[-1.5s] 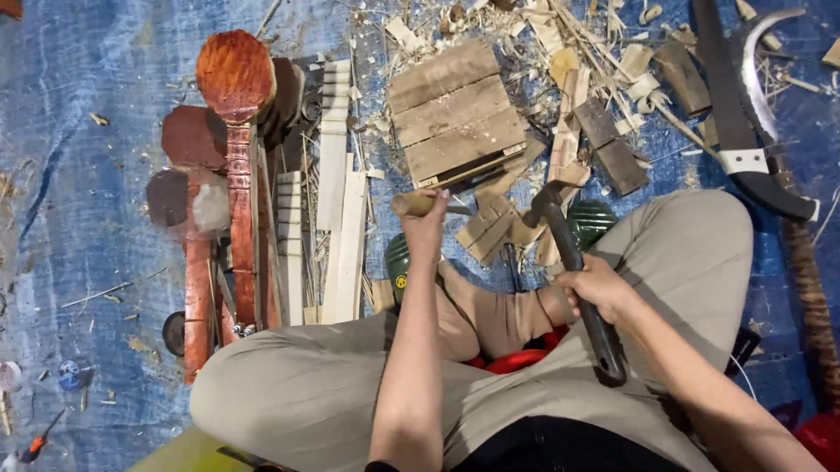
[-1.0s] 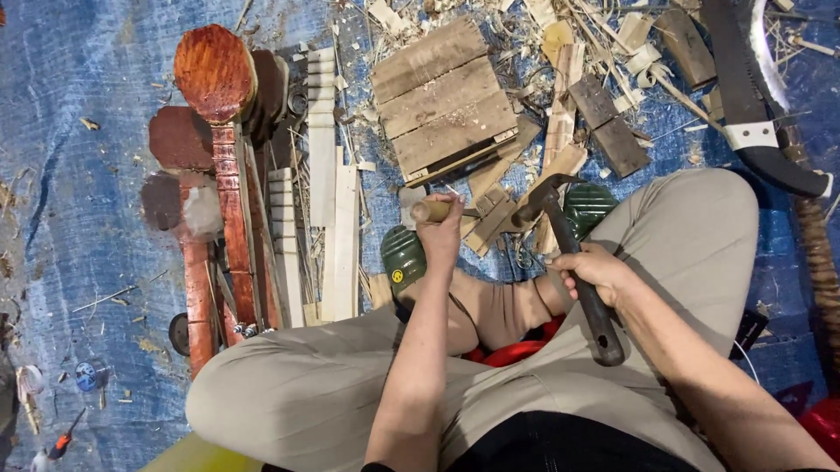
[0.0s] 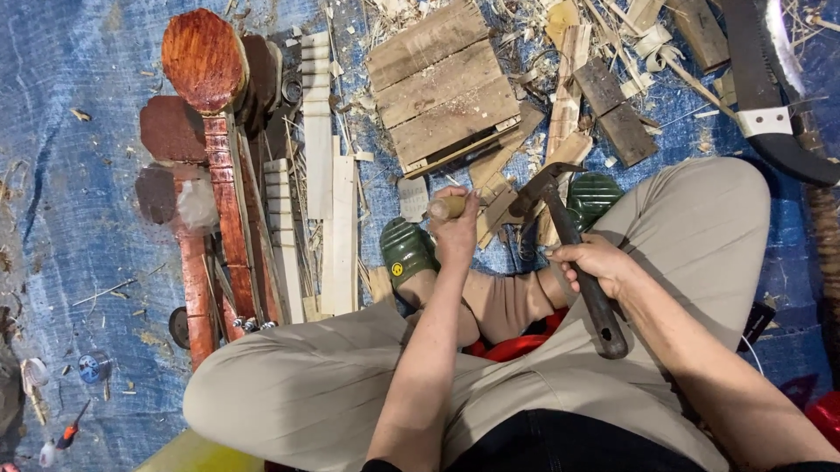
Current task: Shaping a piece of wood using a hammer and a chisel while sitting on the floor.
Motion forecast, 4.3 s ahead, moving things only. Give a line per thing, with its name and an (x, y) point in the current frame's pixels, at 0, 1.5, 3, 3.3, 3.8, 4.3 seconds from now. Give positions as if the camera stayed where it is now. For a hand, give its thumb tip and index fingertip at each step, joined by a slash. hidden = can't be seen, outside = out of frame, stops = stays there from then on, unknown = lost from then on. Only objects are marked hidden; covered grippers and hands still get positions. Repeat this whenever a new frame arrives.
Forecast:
black-handled claw hammer: (575, 249) (516, 221) (578, 245) (575, 246) (521, 217) (536, 212)
wooden-handled chisel: (451, 206) (464, 215) (463, 197) (465, 195) (474, 199) (472, 190)
left hand: (475, 189)/(463, 193) (490, 191)/(486, 202) (488, 186)/(471, 183) (495, 183)/(476, 179) (504, 192)/(485, 174) (499, 188)/(478, 182)
right hand: (552, 257)/(560, 256) (543, 279)/(557, 247) (560, 257)/(569, 256) (556, 267)/(564, 261) (543, 268)/(554, 247) (546, 260)/(544, 235)

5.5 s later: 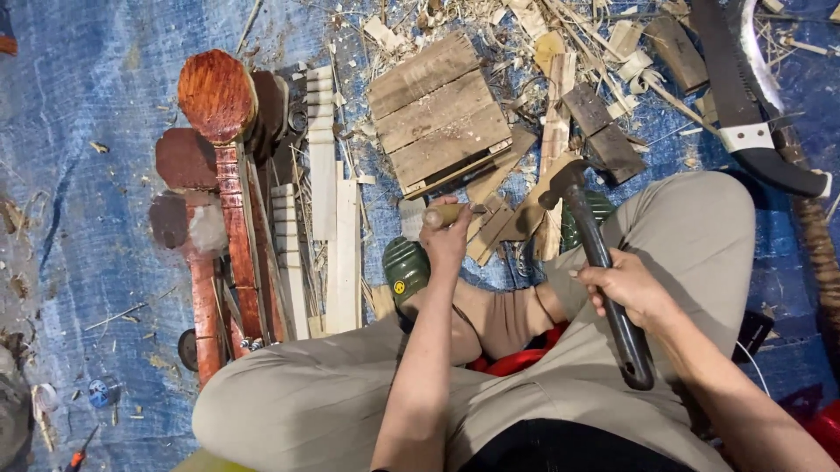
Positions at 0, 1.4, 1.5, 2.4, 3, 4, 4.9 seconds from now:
black-handled claw hammer: (597, 257) (492, 234) (481, 229) (580, 242) (587, 238) (590, 252) (639, 206)
wooden-handled chisel: (449, 214) (465, 226) (465, 224) (469, 203) (460, 198) (473, 251) (436, 240)
left hand: (470, 202)/(455, 197) (471, 218)/(463, 206) (483, 220)/(480, 214) (491, 200)/(481, 200) (483, 197)/(467, 183) (487, 235)/(478, 241) (451, 229)/(447, 230)
right hand: (580, 278)/(588, 275) (534, 277)/(543, 255) (523, 279)/(533, 257) (558, 235)/(567, 240) (570, 226)/(576, 234) (566, 245)/(577, 253) (642, 241)/(662, 224)

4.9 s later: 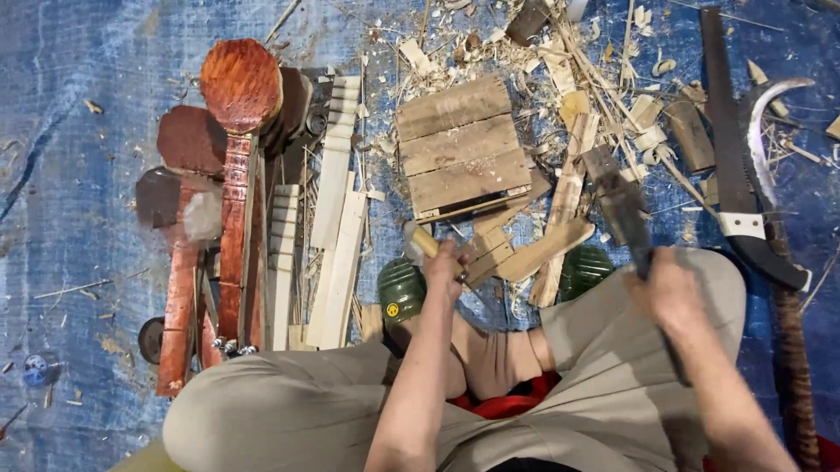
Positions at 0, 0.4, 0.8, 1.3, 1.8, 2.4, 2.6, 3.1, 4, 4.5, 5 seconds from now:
black-handled claw hammer: (639, 249) (638, 202) (638, 202) (638, 202) (638, 202) (638, 202) (638, 202) (638, 202) (637, 205) (634, 214) (633, 215)
wooden-handled chisel: (433, 249) (444, 251) (448, 233) (432, 221) (428, 215) (424, 229) (436, 247) (441, 245) (453, 158) (454, 145) (453, 157)
small wooden plank box: (462, 148) (462, 148) (448, 121) (440, 110) (430, 96) (432, 81) stops
Y-shaped wood piece: (507, 252) (507, 252) (507, 252) (507, 252) (507, 252) (505, 247) (509, 247) (495, 194) (505, 182) stops
left hand: (449, 241)/(445, 241) (436, 222)/(439, 228) (422, 205)/(432, 211) (411, 189)/(418, 197) (395, 184)/(407, 191) (442, 217)/(430, 223) (451, 226)/(446, 234) (458, 234)/(447, 241) (480, 161)/(471, 154) (478, 161)/(457, 138) (478, 165)/(462, 145)
right hand: (632, 282)/(653, 269) (516, 207)/(529, 194) (493, 162)/(497, 171) (494, 151)/(524, 154) (477, 130)/(506, 124) (529, 197)/(531, 188) (534, 284)/(524, 261) (509, 228)/(492, 208) (591, 236)/(640, 213) (595, 226)/(603, 231) (596, 227)/(604, 228)

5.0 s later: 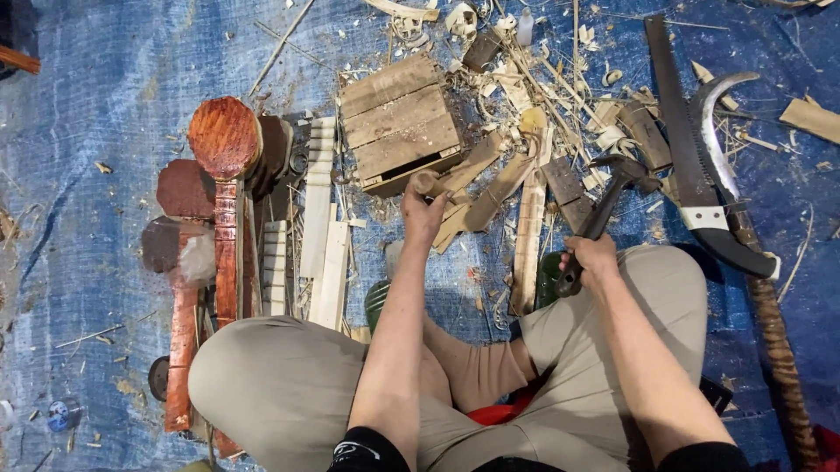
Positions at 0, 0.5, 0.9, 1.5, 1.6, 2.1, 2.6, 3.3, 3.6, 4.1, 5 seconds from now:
black-handled claw hammer: (596, 223) (578, 219) (525, 239) (499, 212) (552, 211) (520, 262) (562, 300) (554, 303) (555, 297) (553, 297) (562, 243)
wooden-handled chisel: (427, 185) (439, 192) (450, 187) (457, 178) (461, 179) (451, 177) (407, 188) (417, 190) (423, 189) (429, 190) (449, 185)
left hand: (450, 190)/(434, 174) (454, 195)/(446, 178) (468, 195)/(459, 180) (473, 192)/(463, 181) (474, 192)/(462, 179) (465, 187)/(452, 169) (431, 186)/(416, 176) (437, 192)/(425, 177) (444, 195)/(431, 178) (448, 193)/(437, 177) (460, 190)/(452, 177)
right hand: (569, 239)/(578, 240) (555, 265)/(565, 258) (513, 283)/(518, 283) (498, 259)/(501, 267) (492, 261)/(508, 266) (506, 285)/(520, 288) (544, 301)/(557, 306) (538, 304)/(551, 307) (539, 300)/(549, 303) (537, 300)/(549, 303) (543, 269)/(551, 268)

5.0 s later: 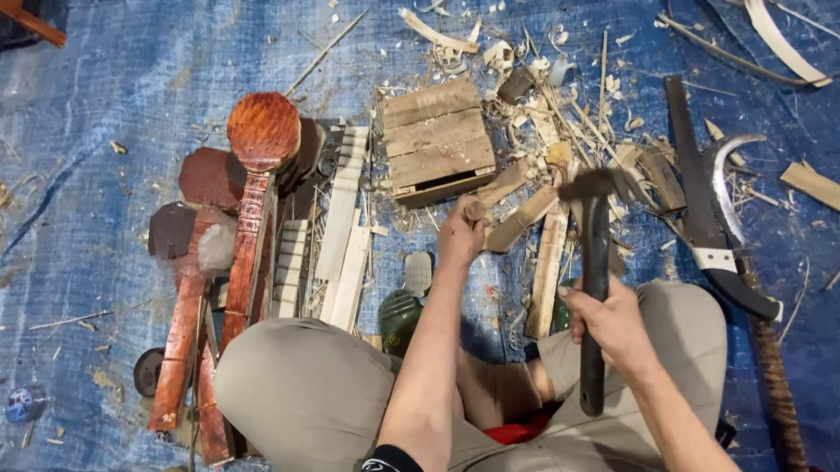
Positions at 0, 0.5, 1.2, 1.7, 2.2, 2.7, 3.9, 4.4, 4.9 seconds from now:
black-handled claw hammer: (595, 269) (517, 255) (521, 250) (601, 353) (578, 336) (575, 333) (598, 248) (557, 293) (566, 332)
wooden-handled chisel: (474, 211) (467, 212) (466, 212) (445, 210) (450, 217) (461, 218) (469, 212) (449, 216) (443, 220)
left hand: (484, 217)/(477, 204) (475, 219)/(469, 201) (477, 218)/(473, 203) (463, 214)/(454, 199) (469, 217)/(457, 202) (479, 224)/(473, 205) (485, 218)/(475, 202) (462, 221)/(458, 207) (462, 226)/(453, 208)
right hand: (567, 296)/(575, 296) (509, 281)/(516, 275) (512, 279)/(519, 274) (578, 349)/(587, 353) (559, 331)/(572, 338) (555, 333)/(565, 338) (526, 273)/(538, 280) (535, 308)/(545, 306) (548, 332)/(553, 337)

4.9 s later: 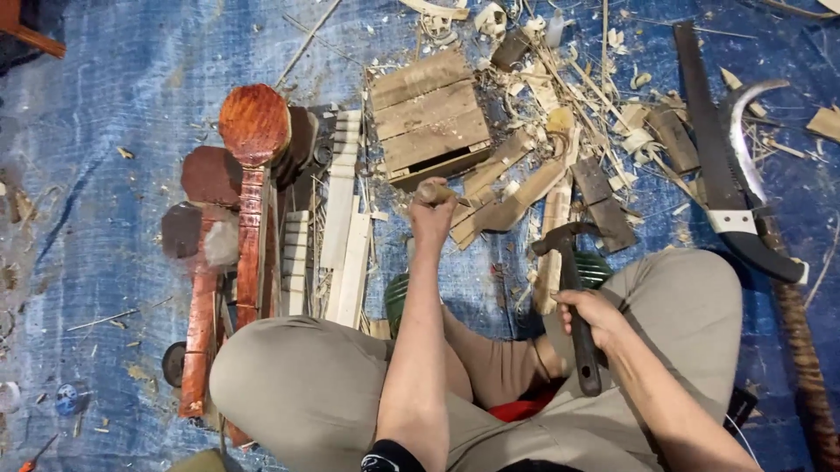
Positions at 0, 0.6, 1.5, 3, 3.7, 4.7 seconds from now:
right hand: (554, 299)/(560, 304) (542, 302)/(549, 304) (540, 301)/(547, 303) (547, 311)/(555, 314) stops

